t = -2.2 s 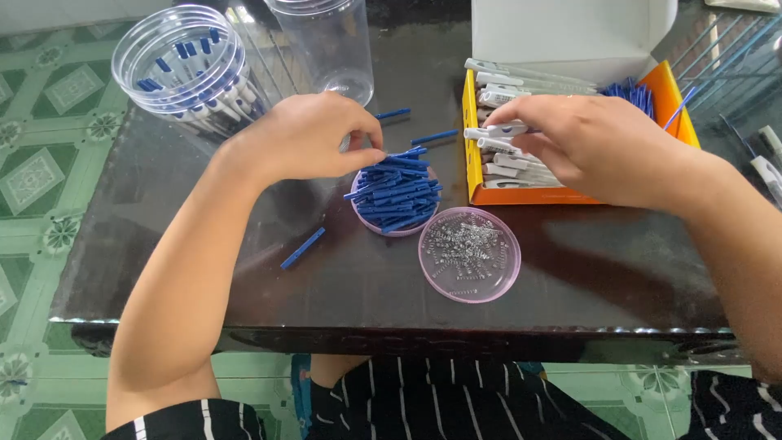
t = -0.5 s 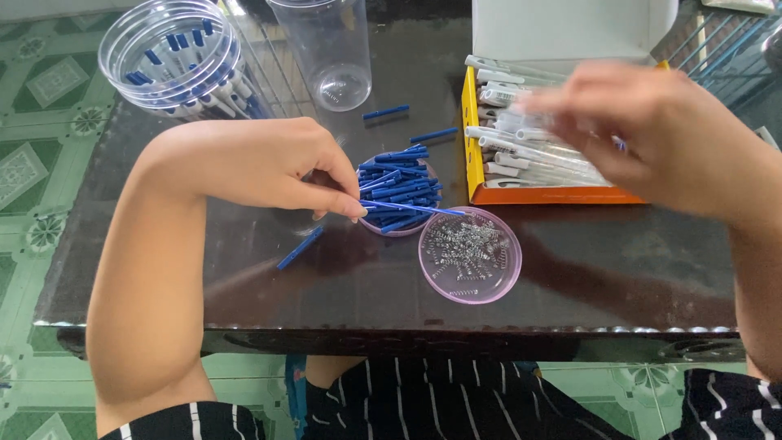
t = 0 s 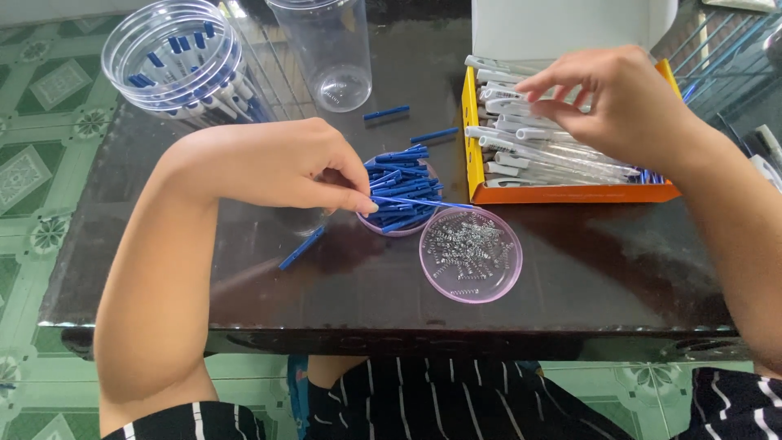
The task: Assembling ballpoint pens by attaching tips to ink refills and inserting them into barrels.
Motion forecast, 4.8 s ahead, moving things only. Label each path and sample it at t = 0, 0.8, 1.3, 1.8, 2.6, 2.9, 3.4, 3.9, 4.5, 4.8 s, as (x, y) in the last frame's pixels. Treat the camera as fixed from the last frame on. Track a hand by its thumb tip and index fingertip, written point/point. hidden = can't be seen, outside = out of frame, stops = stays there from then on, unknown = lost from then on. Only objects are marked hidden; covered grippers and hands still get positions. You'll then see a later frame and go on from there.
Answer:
blue ink refill: (422, 202) (475, 185) hidden hidden hidden hidden hidden hidden hidden hidden
clear pen barrel with white clip: hidden hidden hidden hidden (188, 3) (472, 146) (523, 191) (528, 128) (556, 152) (566, 148)
short blue pen plunger: hidden hidden hidden hidden hidden hidden (453, 182) (408, 151) hidden hidden
left hand: (372, 207)/(353, 227) (474, 196)/(464, 188) (189, 25)/(162, 11) (220, 54)/(213, 61) outside (423, 215)/(407, 168) (446, 195)/(416, 192) (383, 160)/(363, 171) (410, 163)/(386, 147) (467, 223)/(461, 220)
right hand: (537, 110)/(517, 95) (505, 169)/(482, 179) (600, 84)/(634, 64) (589, 87)/(608, 65) (582, 34)/(593, 3) (530, 197)/(540, 58) (496, 202)/(478, 183) (515, 149)/(487, 137) (497, 161)/(486, 150) (510, 186)/(470, 201)

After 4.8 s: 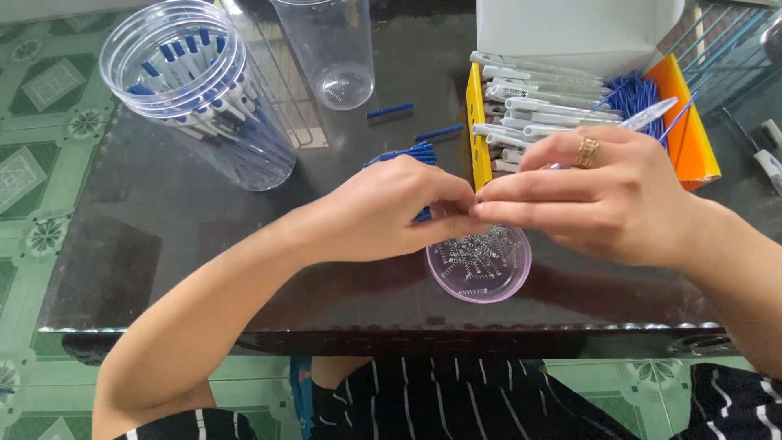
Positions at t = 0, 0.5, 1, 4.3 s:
clear pen barrel with white clip: (580, 153) (587, 163) (561, 206) hidden
left hand: (477, 229)/(470, 225) (378, 223)/(368, 234) (368, 228)/(360, 237) (61, 32)/(161, 53)
right hand: (522, 192)/(481, 207) (534, 207)/(499, 217) (503, 260)/(488, 228) (563, 72)/(590, 11)

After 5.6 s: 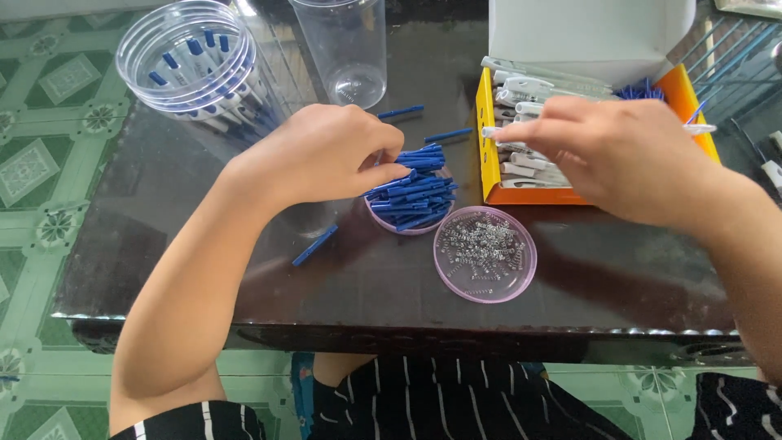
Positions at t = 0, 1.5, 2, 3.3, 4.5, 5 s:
clear pen barrel with white clip: (593, 131) (592, 176) (575, 94) hidden hidden hidden
blue ink refill: hidden (427, 159) (449, 160) hidden hidden hidden
left hand: (398, 171)/(368, 175) (378, 123)/(337, 168) (411, 131)/(371, 177) (210, 39)/(201, 43) unknown
right hand: (548, 144)/(504, 136) (536, 229)/(505, 222) (564, 100)/(523, 61) (648, 103)/(688, 110) (556, 113)/(567, 70) (497, 225)/(477, 164)

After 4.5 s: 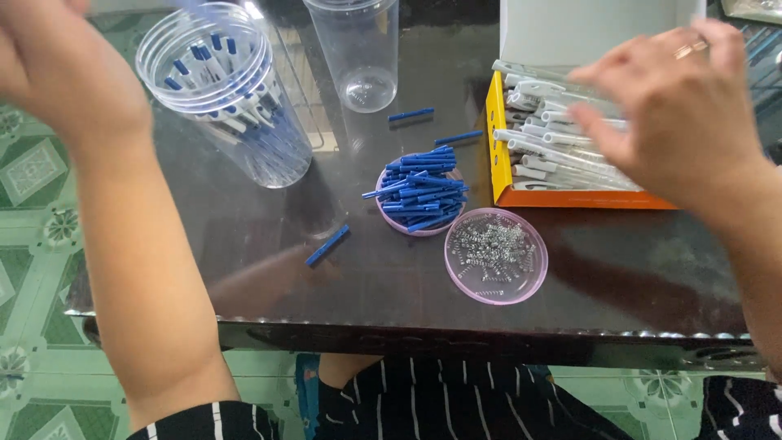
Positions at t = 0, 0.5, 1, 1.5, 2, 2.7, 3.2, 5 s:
clear pen barrel with white clip: hidden (532, 193) (544, 193) (609, 125) (598, 151) (604, 189) (618, 172) hidden
blue ink refill: hidden hidden hidden hidden (500, 172) (445, 163) (459, 167) hidden
right hand: (570, 115)/(581, 73) (513, 227)/(494, 165) (507, 215)/(496, 178) (545, 132)/(525, 121) (515, 175)/(491, 153) (532, 240)/(515, 225) (551, 212)/(520, 203) (629, 98)/(665, 90)

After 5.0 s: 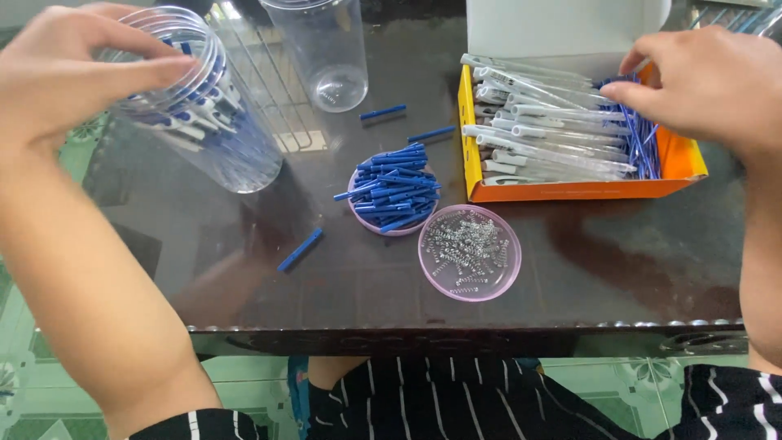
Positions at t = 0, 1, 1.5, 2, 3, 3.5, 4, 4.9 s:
clear pen barrel with white clip: hidden (488, 175) (500, 178) (575, 111) (565, 142) (577, 178) (593, 68) hidden
blue ink refill: hidden hidden hidden hidden hidden (395, 151) (404, 156) (431, 155)
short blue pen plunger: hidden hidden hidden (406, 148) (446, 170) stops
left hand: (196, 61)/(179, 53) (411, 211)/(424, 189) (475, 210)/(413, 206) (395, 165)/(365, 173) (438, 183)/(438, 163) (342, 150)/(348, 153) (352, 156)/(353, 162) (388, 162)/(388, 166)
right hand: (600, 89)/(636, 80) (488, 223)/(471, 113) (482, 183)/(458, 163) (513, 127)/(489, 121) (516, 152)/(463, 152) (538, 212)/(477, 210) (576, 82)/(593, 64) (539, 80)/(534, 72)

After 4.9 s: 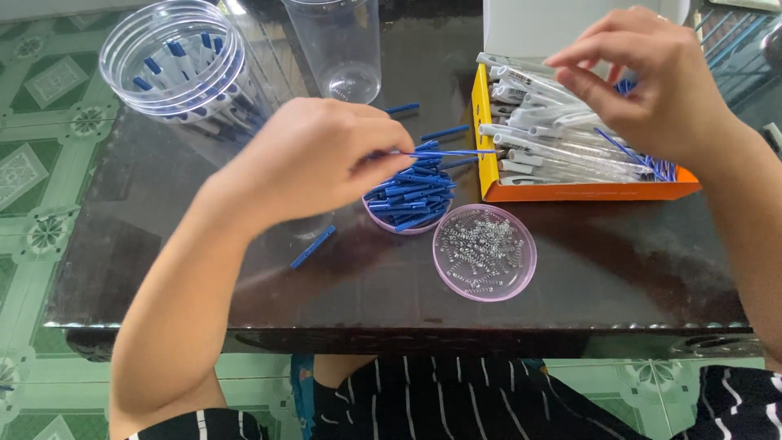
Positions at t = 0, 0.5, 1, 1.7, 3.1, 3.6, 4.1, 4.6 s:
clear pen barrel with white clip: hidden hidden hidden hidden (602, 116) (580, 144) (584, 159) (589, 165)
blue ink refill: hidden hidden hidden hidden hidden (476, 153) (450, 173) (433, 178)
left hand: (406, 159)/(405, 163) (456, 149)/(440, 98) (218, 47)/(207, 45) unknown
right hand: (556, 79)/(551, 71) (597, 113)/(560, 86) (621, 99)/(663, 77) (585, 77)/(603, 31) (548, 125)/(507, 110) (519, 163)/(476, 128) (525, 180)/(503, 172) (529, 202)/(504, 206)

